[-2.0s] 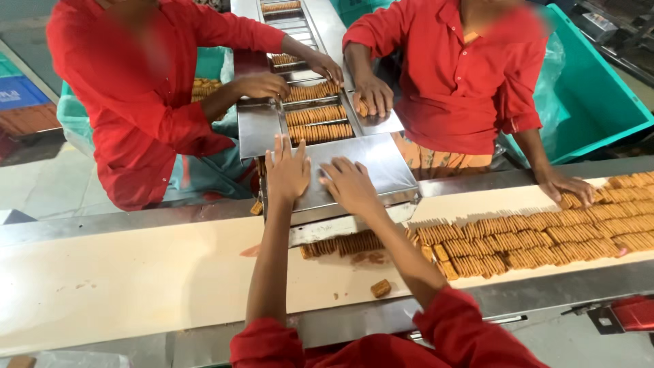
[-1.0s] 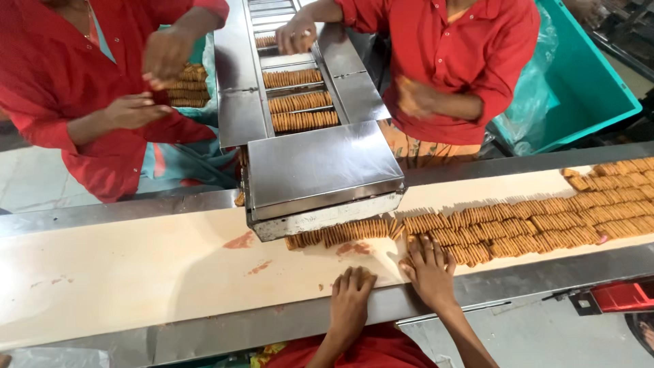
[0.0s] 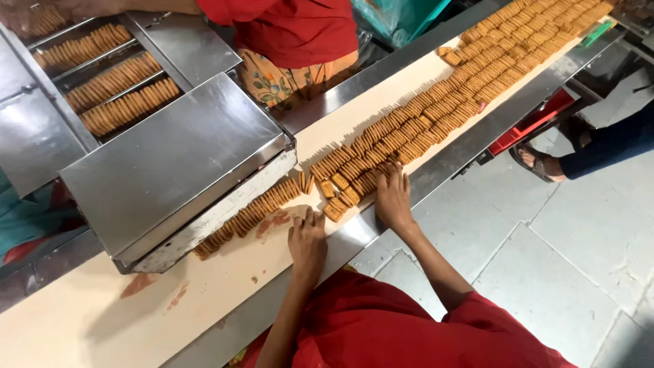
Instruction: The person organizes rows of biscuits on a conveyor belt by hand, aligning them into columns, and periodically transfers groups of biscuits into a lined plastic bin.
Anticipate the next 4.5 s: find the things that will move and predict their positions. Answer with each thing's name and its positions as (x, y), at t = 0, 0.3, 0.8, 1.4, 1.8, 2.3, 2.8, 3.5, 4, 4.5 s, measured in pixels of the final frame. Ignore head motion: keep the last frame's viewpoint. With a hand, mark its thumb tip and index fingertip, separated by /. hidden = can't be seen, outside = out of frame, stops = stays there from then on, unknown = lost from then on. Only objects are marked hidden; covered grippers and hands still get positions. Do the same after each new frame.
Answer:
stack of biscuits: (358, 192) (345, 197) (287, 249) (294, 252) (310, 241) (300, 247) (296, 250) (308, 241) (309, 236) (310, 230)
left hand: (316, 231)/(319, 212) (308, 229)/(312, 213) (257, 273)/(249, 259) (277, 277)/(263, 246) (303, 260)/(284, 246) (302, 264)/(280, 245) (275, 273)/(261, 254) (271, 289)/(249, 273) (264, 282)/(248, 267) (263, 288)/(252, 275)
right hand: (382, 190)/(377, 170) (375, 195)/(368, 174) (328, 248)/(312, 220) (325, 255)/(308, 223) (340, 232)/(333, 210) (322, 247)/(307, 213) (301, 257)/(296, 231) (315, 250)/(309, 225) (315, 240)/(310, 217) (317, 236)/(310, 216)

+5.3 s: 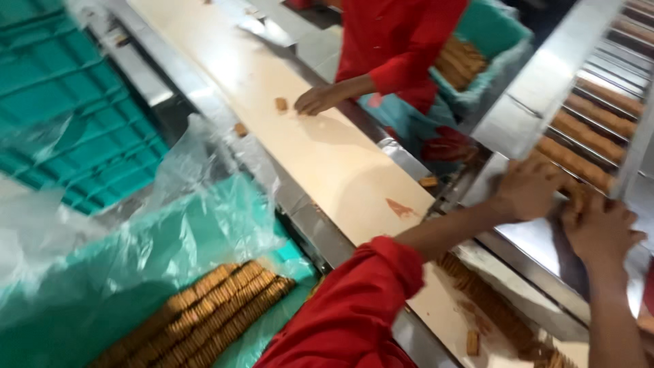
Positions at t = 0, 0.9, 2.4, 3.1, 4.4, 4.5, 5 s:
stack of biscuits: (574, 196) (572, 153) (593, 159) (580, 164) hidden hidden hidden
left hand: (551, 202)/(564, 182) (562, 161)/(565, 137) (548, 153)/(549, 144) (572, 164)/(579, 147) (524, 245)/(541, 216) (516, 275)/(543, 241) (467, 310)/(486, 305)
right hand: (567, 212)/(592, 199) (562, 169)/(586, 152) (578, 162)/(607, 150) (569, 169)/(592, 151) (565, 270)/(590, 253) (544, 295)/(572, 276) outside

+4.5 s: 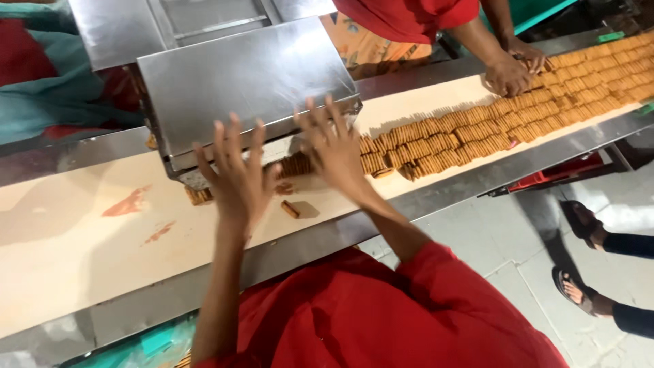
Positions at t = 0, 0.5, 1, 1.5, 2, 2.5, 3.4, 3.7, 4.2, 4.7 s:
stack of biscuits: hidden (340, 160) (335, 182) (331, 174) (323, 168) (338, 175) (317, 193) (317, 192) (304, 198) (280, 212)
left hand: (276, 166)/(255, 127) (293, 208)/(296, 190) (298, 228)/(296, 202) (321, 227)/(307, 208) (312, 197)/(303, 186) (309, 196)/(298, 172) (295, 206)/(287, 190) (287, 210)/(279, 201) (285, 228)/(269, 194) (275, 230)/(262, 205)
right hand: (305, 147)/(300, 117) (372, 171)/(365, 159) (339, 197)/(345, 185) (332, 188)/(339, 159) (331, 180)/(330, 153) (349, 185)/(362, 155) (335, 202)/(334, 173) (335, 201)/(337, 173) (324, 207)/(316, 177) (298, 221)/(277, 198)

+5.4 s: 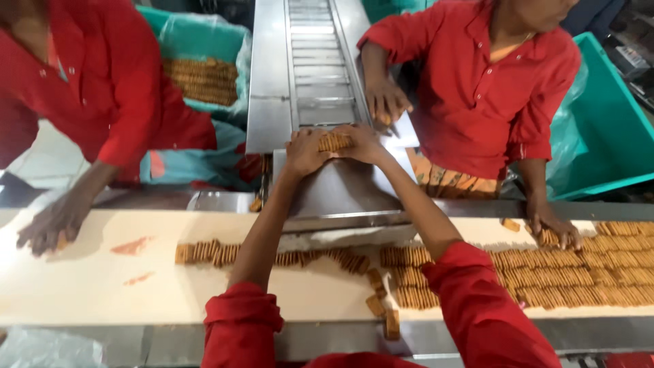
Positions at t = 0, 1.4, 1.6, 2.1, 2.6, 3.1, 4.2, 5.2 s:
stack of biscuits: (419, 296) (419, 296) (419, 296) (419, 296) (397, 256) (387, 265) (357, 146) (341, 110)
left hand: (336, 159)/(325, 134) (378, 299)/(377, 272) (363, 302)/(361, 275) (328, 283)/(326, 270) (367, 294)/(362, 263) (352, 296)/(353, 269) (345, 158)/(345, 134) (337, 245)/(337, 230)
right hand: (335, 158)/(336, 134) (400, 273)/(399, 266) (372, 310)/(370, 295) (368, 295)/(362, 282) (410, 288)/(413, 255) (413, 290)/(403, 259) (362, 161)/(354, 138) (368, 251)/(373, 226)

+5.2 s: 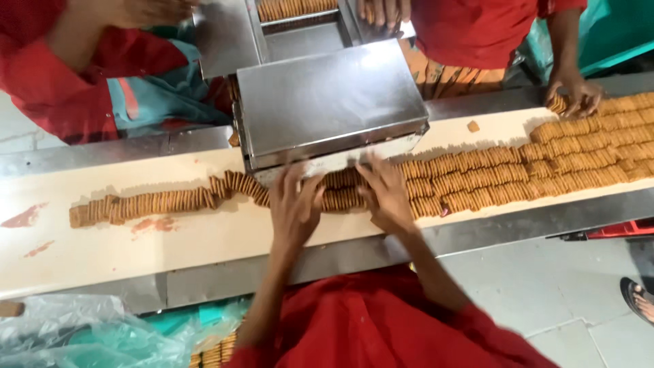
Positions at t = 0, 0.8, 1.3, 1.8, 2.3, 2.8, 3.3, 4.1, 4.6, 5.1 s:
stack of biscuits: (342, 200) (328, 198) (326, 197) (321, 201) (306, 204) (291, 206) (283, 237) (312, 36) (279, 6) (278, 27)
left hand: (321, 191)/(318, 174) (299, 217)/(294, 191) (306, 216)/(294, 194) (300, 219)/(290, 193) (291, 222)/(281, 197) (279, 225)/(269, 200) (273, 255)/(266, 232) (321, 59)/(298, 41) unknown
right hand: (358, 188)/(361, 160) (362, 200)/(358, 186) (359, 199)/(362, 189) (353, 206)/(358, 187) (341, 200)/(342, 192) (327, 202)/(324, 186) (301, 240)/(293, 213) (316, 60)/(315, 34) (285, 77)/(281, 58) (296, 79)/(287, 61)

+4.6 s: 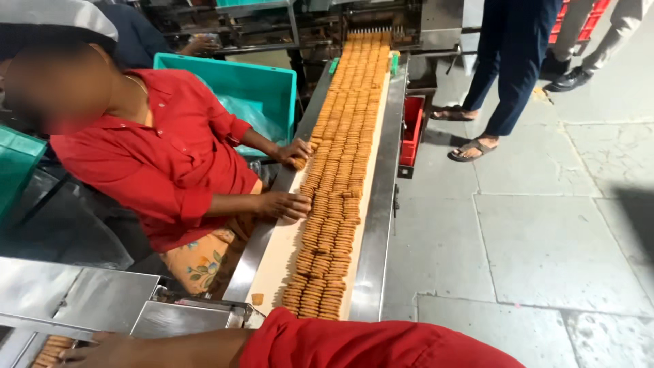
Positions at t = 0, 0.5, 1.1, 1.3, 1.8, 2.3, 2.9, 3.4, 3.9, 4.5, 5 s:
stack of biscuits: (51, 353) outside outside outside (68, 356) hidden hidden hidden hidden hidden hidden
right hand: outside outside outside outside/(92, 366) outside/(75, 354) outside outside outside outside outside outside

